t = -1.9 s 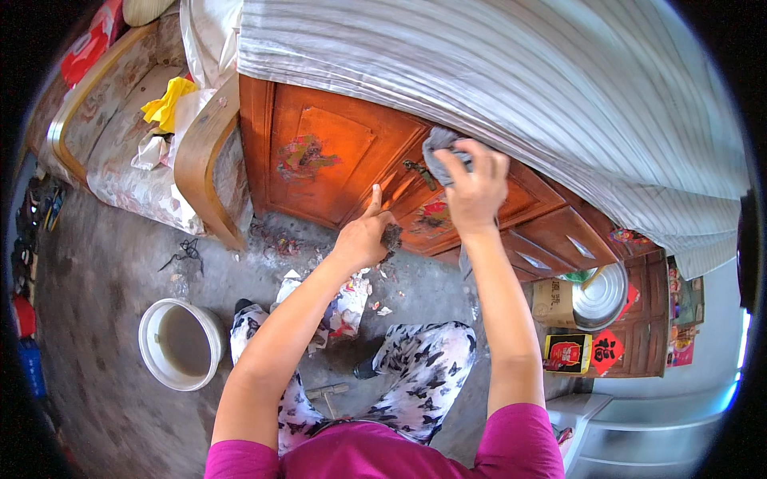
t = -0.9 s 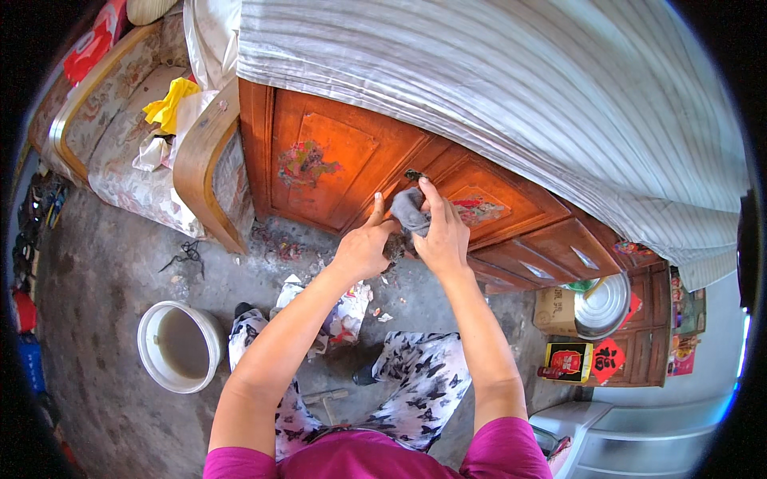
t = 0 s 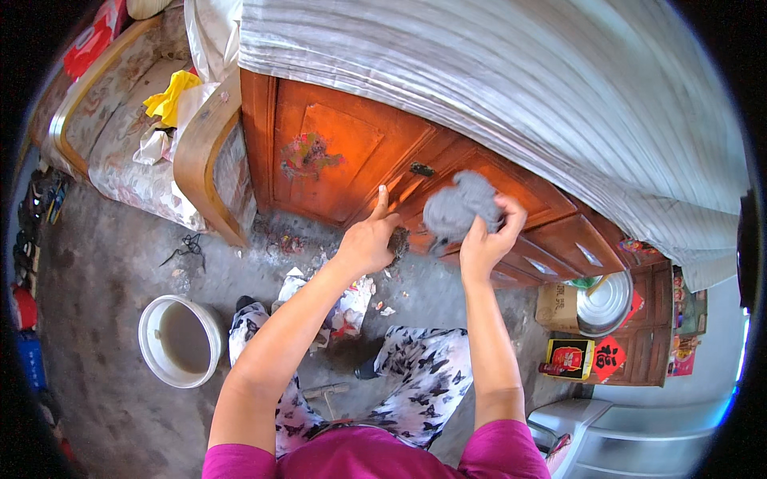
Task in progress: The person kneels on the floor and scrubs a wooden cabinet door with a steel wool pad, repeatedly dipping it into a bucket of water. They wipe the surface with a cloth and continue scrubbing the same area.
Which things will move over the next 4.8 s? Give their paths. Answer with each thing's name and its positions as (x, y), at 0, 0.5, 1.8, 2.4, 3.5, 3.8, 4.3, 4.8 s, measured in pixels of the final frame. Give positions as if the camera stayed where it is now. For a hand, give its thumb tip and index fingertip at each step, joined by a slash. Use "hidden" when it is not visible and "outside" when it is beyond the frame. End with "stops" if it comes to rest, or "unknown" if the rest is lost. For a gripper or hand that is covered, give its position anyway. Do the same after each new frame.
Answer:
gray cleaning cloth: (460, 206) (421, 222) (401, 202) (450, 165) (321, 169) (307, 188) (432, 210) (328, 214)
steel wool pad: (398, 241) (405, 239) (360, 223) (272, 204) (257, 199) (262, 204) (280, 218) (259, 207)
left hand: (388, 246)/(401, 229) (395, 242)/(405, 224) (383, 227)/(378, 211) (268, 182)/(265, 177) (253, 183)/(247, 182) (258, 188)/(253, 184) (276, 199)/(272, 195) (251, 192)/(253, 190)
right hand: (480, 214)/(492, 201) (422, 218)/(432, 196) (418, 221)/(429, 182) (429, 164)/(469, 166) (331, 182)/(334, 158) (323, 205)/(298, 175) (432, 229)/(437, 200) (326, 235)/(340, 211)

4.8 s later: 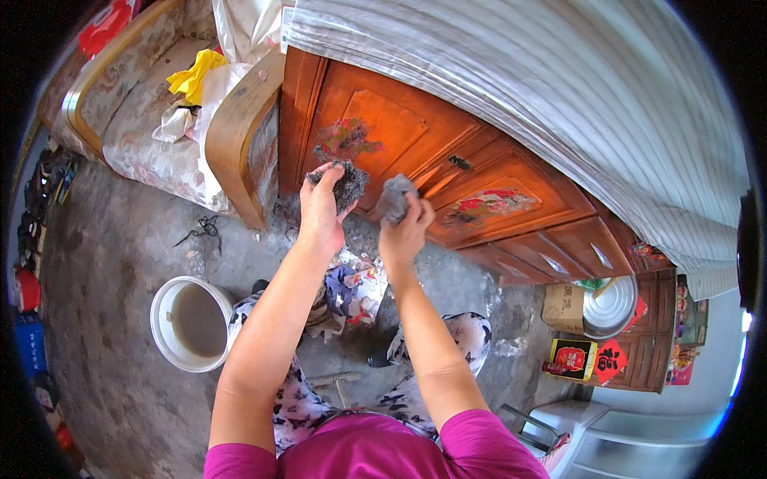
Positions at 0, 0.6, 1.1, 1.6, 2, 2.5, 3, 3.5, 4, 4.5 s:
gray cleaning cloth: (395, 198) (439, 181) (455, 177) (404, 212) (422, 151) (353, 161) (284, 96) (306, 165) (323, 213) (425, 222)
steel wool pad: (344, 183) (352, 193) (362, 189) (360, 187) (314, 173) (272, 183) (237, 179) (213, 187) (244, 163) (357, 125)
left hand: (339, 168)/(337, 166) (347, 175)/(345, 171) (356, 173)/(355, 169) (354, 173)/(350, 168) (308, 160)/(304, 157) (262, 168)/(260, 166) (229, 168)/(228, 165) (204, 176)/(201, 173) (242, 155)/(233, 147) (365, 119)/(343, 102)
right hand: (391, 218)/(408, 196) (433, 171)/(452, 178) (446, 171)/(464, 177) (399, 208)/(421, 213) (401, 158)/(438, 151) (347, 173)/(366, 150) (288, 104)/(292, 82) (254, 165)/(243, 149) (318, 219)/(330, 198) (420, 221)/(426, 208)

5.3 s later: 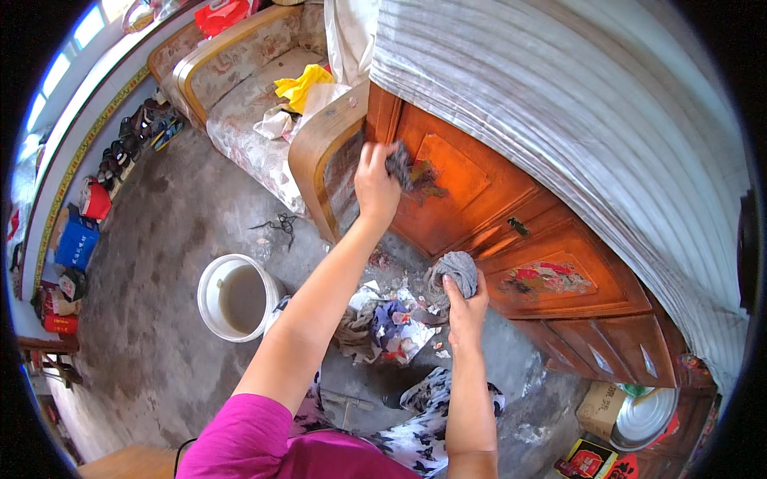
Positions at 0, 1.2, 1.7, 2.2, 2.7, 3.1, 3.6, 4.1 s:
gray cleaning cloth: (453, 275) (471, 288) (469, 286) (474, 291) (477, 292) (482, 298) (491, 302) (511, 298)
steel wool pad: (399, 166) (422, 149) (440, 167) (438, 173) (434, 190) (444, 204) (445, 210) (449, 214)
left hand: (389, 169)/(394, 147) (408, 158)/(413, 132) (426, 176)/(433, 149) (423, 182)/(433, 157) (417, 197)/(429, 172) (434, 205)/(446, 187) (429, 215)/(440, 194) (431, 215)/(445, 195)
right hand: (447, 276)/(460, 264) (465, 287)/(476, 276) (463, 285)/(474, 275) (467, 293)/(479, 279) (472, 296)/(482, 282) (478, 299)/(488, 286) (485, 303)/(495, 289) (509, 295)/(519, 282)

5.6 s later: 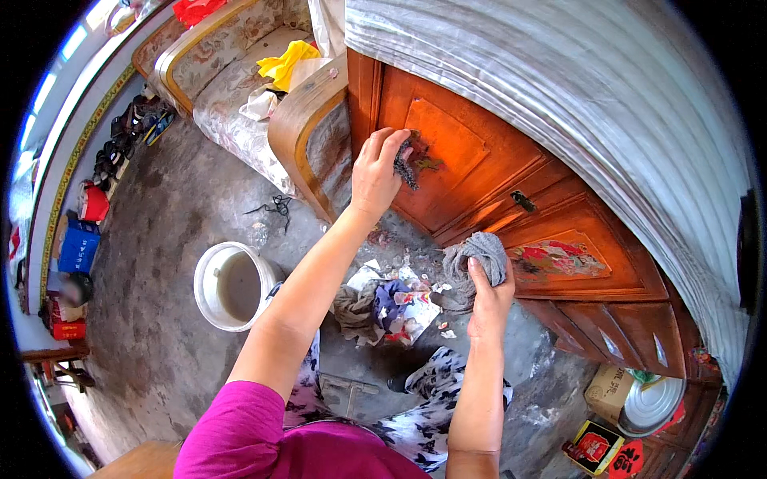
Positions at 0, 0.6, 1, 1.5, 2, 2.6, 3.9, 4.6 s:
gray cleaning cloth: (477, 260) (465, 262) (474, 260) (477, 265) (474, 266) (480, 266) (465, 264) (459, 262)
steel wool pad: (405, 164) (396, 159) (403, 157) (406, 176) (402, 177) (397, 164) hidden (385, 168)
left hand: (398, 155)/(405, 134) (397, 153)/(392, 136) (401, 141)/(397, 130) (397, 166)/(400, 160) (408, 164)/(399, 146) (387, 163)/(393, 154) (365, 204)/(373, 198) (397, 152)/(386, 152)
right hand: (473, 258)/(485, 245) (460, 260)/(474, 247) (469, 259)/(482, 245) (472, 263)/(484, 251) (469, 264)/(480, 251) (475, 265)/(487, 252) (461, 261)/(473, 248) (455, 259)/(468, 246)

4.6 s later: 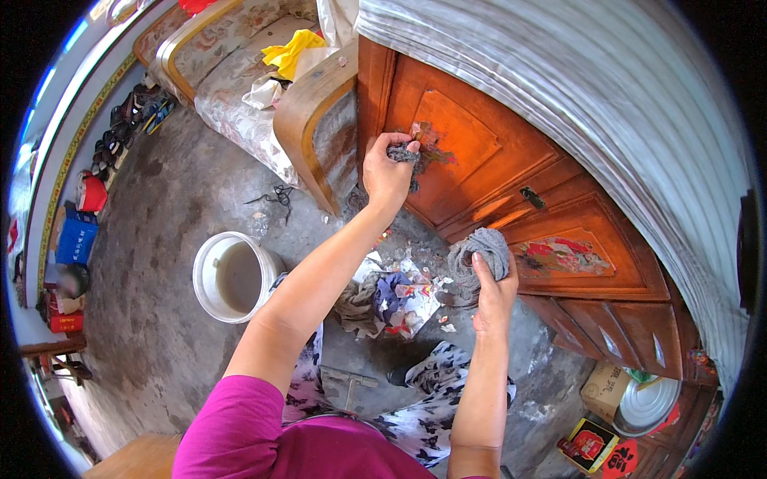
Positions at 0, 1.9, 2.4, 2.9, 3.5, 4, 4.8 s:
gray cleaning cloth: (479, 256) (498, 256) (510, 259) (508, 258) (490, 250) (351, 96) (288, 100)
steel wool pad: (404, 158) (431, 141) (425, 161) (428, 152) (410, 165) (288, 176) (246, 151)
left hand: (417, 142)/(405, 142) (427, 143)/(418, 127) (430, 143)/(423, 136) (433, 162)/(420, 144) (407, 140)/(400, 140) (280, 169)/(282, 156) (235, 141)/(243, 135)
right hand: (476, 254)/(487, 240) (495, 256)/(504, 244) (507, 259)/(513, 248) (504, 256)/(511, 246) (489, 248)/(497, 234) (346, 125)/(329, 98) (293, 124)/(283, 114)

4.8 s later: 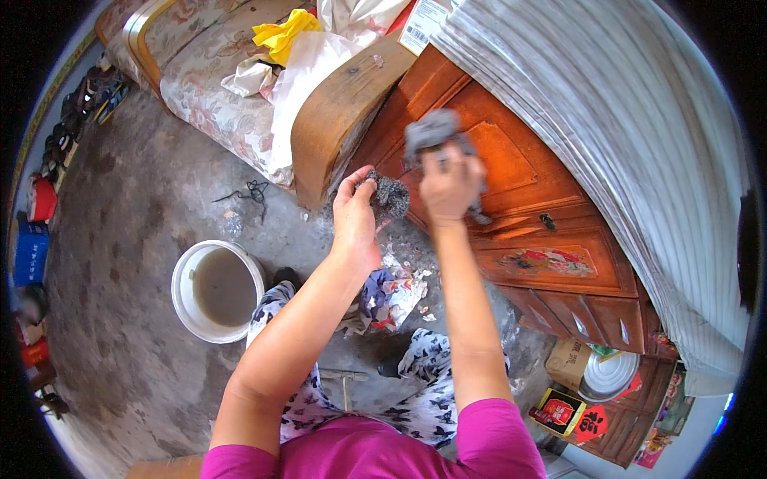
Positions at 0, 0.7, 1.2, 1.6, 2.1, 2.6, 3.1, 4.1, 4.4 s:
gray cleaning cloth: (435, 137) (489, 249) (519, 241) (518, 237) (515, 244) (518, 256) (524, 274) (524, 283) (528, 281)
steel wool pad: (387, 195) (460, 191) (481, 182) (482, 181) (469, 188) (471, 198) (448, 228) (473, 202) (477, 201)
left hand: (371, 178)/(374, 168) (475, 177)/(457, 177) (492, 174)/(478, 171) (491, 174)/(479, 171) (476, 176)/(464, 176) (480, 183)/(468, 182) (464, 206)/(451, 201) (478, 192)/(466, 190) (479, 192)/(468, 190)
right hand: (435, 167)/(428, 153) (490, 256)/(494, 237) (522, 249)/(524, 232) (521, 246)/(522, 228) (518, 253)/(520, 235) (520, 267)/(523, 249) (525, 284)/(530, 265) (527, 294)/(531, 275) (528, 293)/(534, 274)

